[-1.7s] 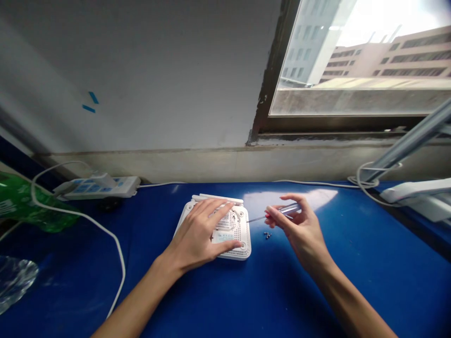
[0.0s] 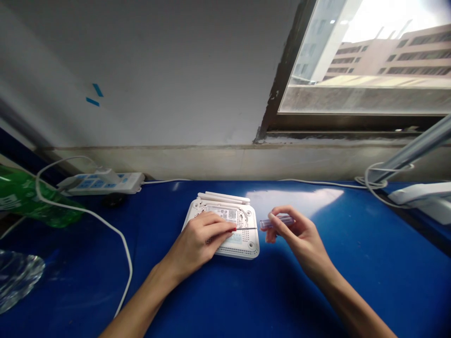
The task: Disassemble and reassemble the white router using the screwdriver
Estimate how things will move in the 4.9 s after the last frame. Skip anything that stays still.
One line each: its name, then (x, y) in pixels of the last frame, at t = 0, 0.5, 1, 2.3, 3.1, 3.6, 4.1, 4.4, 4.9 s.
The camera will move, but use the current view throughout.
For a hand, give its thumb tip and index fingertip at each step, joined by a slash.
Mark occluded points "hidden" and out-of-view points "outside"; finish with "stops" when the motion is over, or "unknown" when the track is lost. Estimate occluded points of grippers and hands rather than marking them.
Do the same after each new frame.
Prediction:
white router body: (222, 226) (222, 226) (225, 227) (230, 221) (231, 235) (231, 230) (224, 210) (219, 218) (223, 221)
clear screwdriver handle: (276, 223) (264, 240) (280, 222) (297, 235) (303, 235) (301, 230) (298, 228) (296, 233) (289, 242)
screwdriver shaft with red collar: (237, 229) (239, 239) (254, 222) (271, 229) (273, 231) (272, 223) (273, 212) (268, 221) (262, 239)
left hand: (230, 233)/(240, 228) (241, 241)/(243, 227) (236, 254)/(231, 202) (234, 250)/(226, 197) (227, 267)/(232, 208) (228, 260)/(232, 206) (228, 225)/(221, 195) (215, 219)/(206, 200) (227, 230)/(221, 203)
right hand: (270, 216)/(271, 218) (256, 240)/(250, 238) (272, 219)/(269, 219) (280, 234)/(283, 236) (283, 235)/(275, 234) (277, 226)/(273, 233) (279, 214)/(270, 221) (275, 226)/(267, 223) (266, 244)/(265, 247)

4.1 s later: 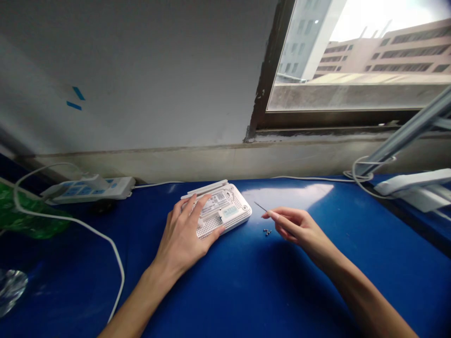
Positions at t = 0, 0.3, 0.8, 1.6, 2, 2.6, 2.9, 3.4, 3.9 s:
white router body: (216, 210) (211, 219) (214, 222) (213, 222) (210, 226) (209, 223) (209, 223) (208, 231) (210, 248)
clear screwdriver handle: (288, 224) (286, 230) (280, 239) (266, 228) (267, 225) (267, 221) (268, 221) (264, 232) (260, 245)
screwdriver shaft with red collar: (264, 209) (259, 219) (254, 237) (247, 234) (232, 239) (249, 213) (255, 205) (245, 215) hidden
left hand: (220, 225)/(212, 195) (207, 220)/(197, 201) (219, 231)/(213, 203) (211, 223)/(209, 200) (214, 219)/(210, 198) (209, 257)/(223, 208) (191, 250)/(199, 201) (183, 247)/(192, 204) (187, 254)/(196, 205)
right hand: (269, 212)/(261, 219) (266, 223)/(259, 221) (258, 242)/(257, 245) (256, 231)/(256, 240) (233, 240)/(238, 252) (249, 214)/(253, 225) (252, 209)/(249, 202) (248, 221)/(242, 216) (247, 246)/(234, 215)

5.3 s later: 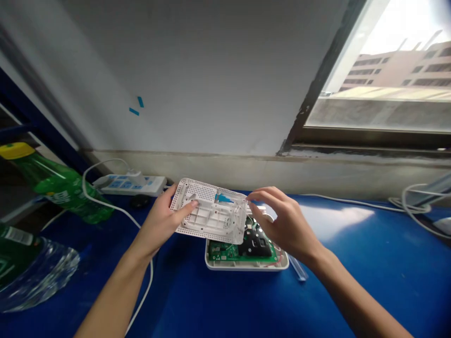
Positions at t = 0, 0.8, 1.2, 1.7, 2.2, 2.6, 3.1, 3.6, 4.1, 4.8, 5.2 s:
white perforated router cover: (210, 211) (215, 220) (216, 218) (215, 217) (218, 217) (217, 217) (217, 217) (217, 215) (214, 212) (219, 199) (294, 215)
blue fiber connector: (228, 199) (231, 206) (231, 202) (232, 205) (233, 204) (233, 205) (234, 206) (235, 205) (237, 204) (264, 260) (264, 260)
left hand: (200, 199)/(196, 187) (204, 203)/(201, 190) (206, 202)/(203, 189) (208, 203)/(204, 191) (209, 202)/(206, 191) (211, 205)/(206, 191) (211, 203)/(207, 191) (209, 199)/(207, 190) (207, 197)/(202, 188) (204, 191)/(196, 181) (288, 216)/(266, 186)
right hand: (254, 205)/(248, 202) (231, 211)/(231, 205) (236, 204)/(233, 205) (237, 207)/(231, 200) (238, 204)/(234, 205) (239, 206)/(235, 203) (239, 207)/(234, 202) (238, 207)/(234, 202) (238, 207)/(235, 197) (271, 236)/(274, 233) (324, 201)/(313, 192)

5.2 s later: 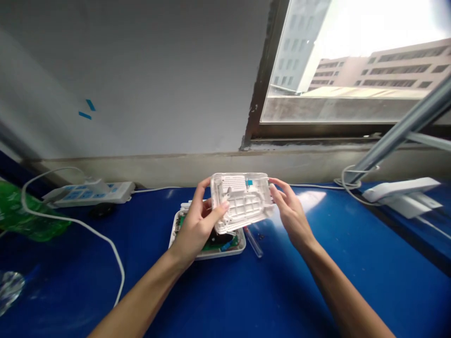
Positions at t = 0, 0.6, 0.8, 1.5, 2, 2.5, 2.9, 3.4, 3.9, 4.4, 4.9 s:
white router body: (209, 239) (208, 231) (210, 228) (210, 231) stops
white perforated router cover: (241, 201) (286, 216) stops
clear screwdriver handle: (254, 245) (254, 245) (254, 245) (254, 245) (254, 245) (254, 245) (254, 245) (255, 243) (258, 228) (255, 209) (262, 216)
screwdriver shaft with red collar: (246, 229) (246, 229) (246, 229) (246, 229) (246, 229) (246, 229) (246, 229) (244, 224) (244, 214) (235, 205) (246, 229)
left hand: (231, 202)/(220, 179) (254, 254)/(246, 208) (240, 259)/(238, 208) (210, 262)/(210, 211) (209, 261)/(208, 212) (208, 262)/(208, 212) (205, 263)/(207, 212) (204, 262)/(206, 212) (204, 263)/(206, 212) (199, 266)/(203, 213) (200, 261)/(204, 211)
right hand: (270, 186)/(266, 180) (300, 199)/(299, 195) (299, 200)/(298, 196) (291, 193)/(290, 194) (269, 202)/(267, 199) (251, 213)/(245, 209) (249, 216)/(246, 210) (246, 229)/(244, 224) (245, 221)/(242, 208) (239, 208)/(236, 209) (257, 224)/(253, 230)

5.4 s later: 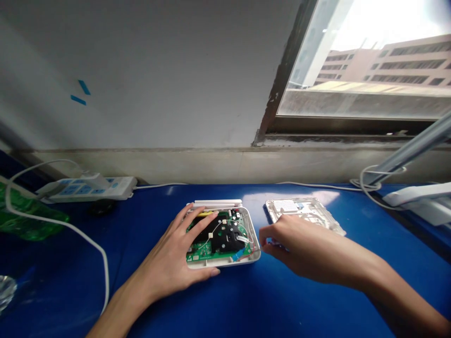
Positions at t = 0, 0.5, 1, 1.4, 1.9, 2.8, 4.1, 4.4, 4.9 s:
clear screwdriver handle: (274, 243) (286, 249) (305, 240) (265, 234) (269, 247) stops
screwdriver shaft with red collar: (256, 247) (261, 245) (279, 236) (251, 208) (257, 208) (259, 199) (252, 215) (257, 226) (258, 226)
left hand: (210, 267)/(215, 214) (213, 265)/(214, 214) (210, 255)/(213, 212) stops
right hand: (269, 246)/(275, 255) (270, 244)/(267, 248) (287, 237)/(279, 236) (259, 233)/(254, 226) (263, 210)/(261, 209) (259, 196)/(254, 189) (254, 221)/(240, 205) (261, 228)/(252, 214) (273, 267)/(259, 236)

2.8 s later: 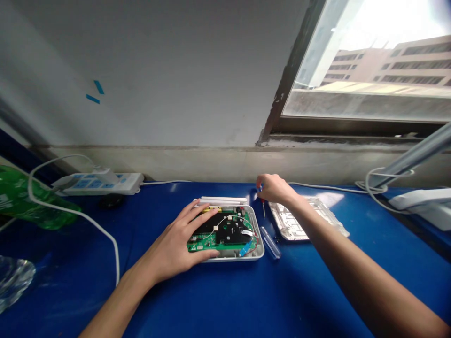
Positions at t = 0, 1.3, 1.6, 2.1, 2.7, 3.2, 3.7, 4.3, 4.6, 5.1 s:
white router body: (225, 231) (223, 231) (223, 232) (223, 232) (223, 231) (223, 231) (223, 232) (223, 233) (224, 233) (216, 238)
clear screwdriver handle: (270, 242) (270, 242) (270, 242) (273, 245) (307, 262) (305, 259) (304, 263) (304, 263) (304, 263) hidden
screwdriver shaft with red collar: (262, 198) (255, 213) (259, 223) (260, 224) (272, 240) (275, 244) (277, 243) hidden hidden hidden
left hand: (214, 252)/(216, 209) (211, 252)/(214, 209) (211, 252)/(215, 209) (212, 251)/(215, 208) (211, 251)/(214, 209) (211, 251)/(214, 209) (210, 249)/(215, 210) (212, 252)/(216, 211) (213, 255)/(216, 214) (198, 216)/(200, 194)
right hand: (262, 195)/(257, 188) (256, 218)/(243, 202) (264, 226)/(255, 212) (274, 263)/(261, 233) (268, 264)/(259, 230) (297, 261)/(291, 249) (265, 219)/(266, 224) (236, 214)/(237, 219) (239, 214)/(241, 220) (243, 219)/(238, 221)

